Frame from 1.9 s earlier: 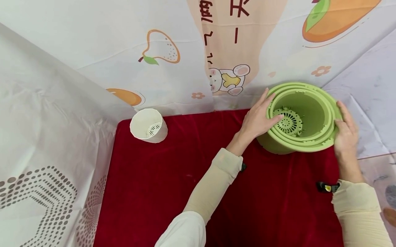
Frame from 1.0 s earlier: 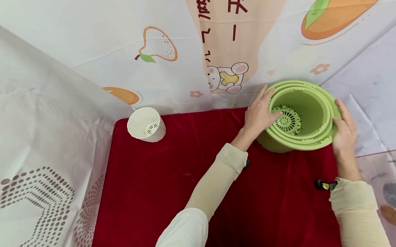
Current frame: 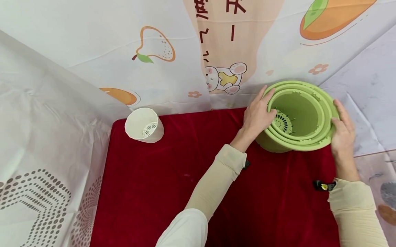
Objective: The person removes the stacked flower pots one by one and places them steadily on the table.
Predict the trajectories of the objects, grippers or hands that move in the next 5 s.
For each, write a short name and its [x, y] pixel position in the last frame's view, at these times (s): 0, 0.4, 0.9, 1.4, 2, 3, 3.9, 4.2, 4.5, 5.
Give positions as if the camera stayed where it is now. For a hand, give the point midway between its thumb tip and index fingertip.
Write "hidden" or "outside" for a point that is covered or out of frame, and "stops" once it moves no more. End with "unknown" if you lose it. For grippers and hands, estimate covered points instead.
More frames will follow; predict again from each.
small green flower pot: [296, 115] [296, 115] [296, 115] [296, 115] [296, 114] [295, 112] [298, 112] [299, 110] [299, 111] [303, 107]
left hand: [274, 98] [275, 99] [276, 98] [276, 98] [277, 97] [276, 93] [278, 92] [277, 91] [276, 92] [278, 87]

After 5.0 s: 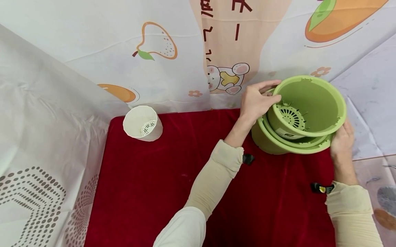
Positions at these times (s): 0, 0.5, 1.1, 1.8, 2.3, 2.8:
small green flower pot: [306, 110] [312, 102] [315, 96] [300, 90] [288, 86] [273, 85]
left hand: [281, 88] [286, 81] [285, 71] [271, 67] [255, 65] [242, 66]
right hand: [340, 111] [340, 118] [340, 120] [339, 111] stops

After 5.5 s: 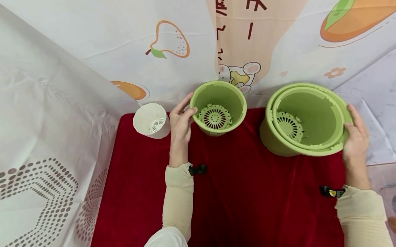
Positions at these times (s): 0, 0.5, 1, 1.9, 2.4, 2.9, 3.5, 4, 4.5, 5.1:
small green flower pot: [218, 108] [212, 110] [203, 113] [192, 117] [189, 118] [188, 118] stops
left hand: [193, 100] [188, 105] [180, 109] [171, 115] [168, 116] [167, 118] [162, 121] [160, 121] [171, 118] [189, 116]

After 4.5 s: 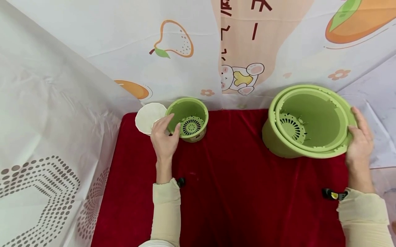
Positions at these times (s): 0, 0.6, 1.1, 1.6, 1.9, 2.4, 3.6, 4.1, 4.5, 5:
left hand: [174, 118] [192, 116] [212, 119] [236, 122] [250, 123] [262, 123] [285, 130] [288, 130] [287, 129] [286, 133]

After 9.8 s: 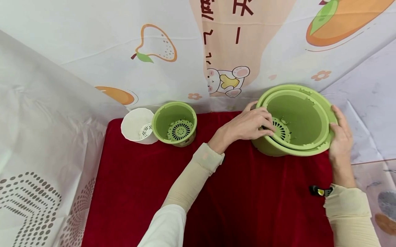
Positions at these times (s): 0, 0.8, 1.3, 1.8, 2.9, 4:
medium green flower pot: [295, 119] [295, 119] [296, 119] [296, 117] [303, 113] [314, 103]
left hand: [275, 135] [276, 136] [278, 138] [278, 137] [289, 130] [295, 126]
right hand: [338, 114] [337, 114] [337, 114] [338, 114] [340, 114] [341, 122]

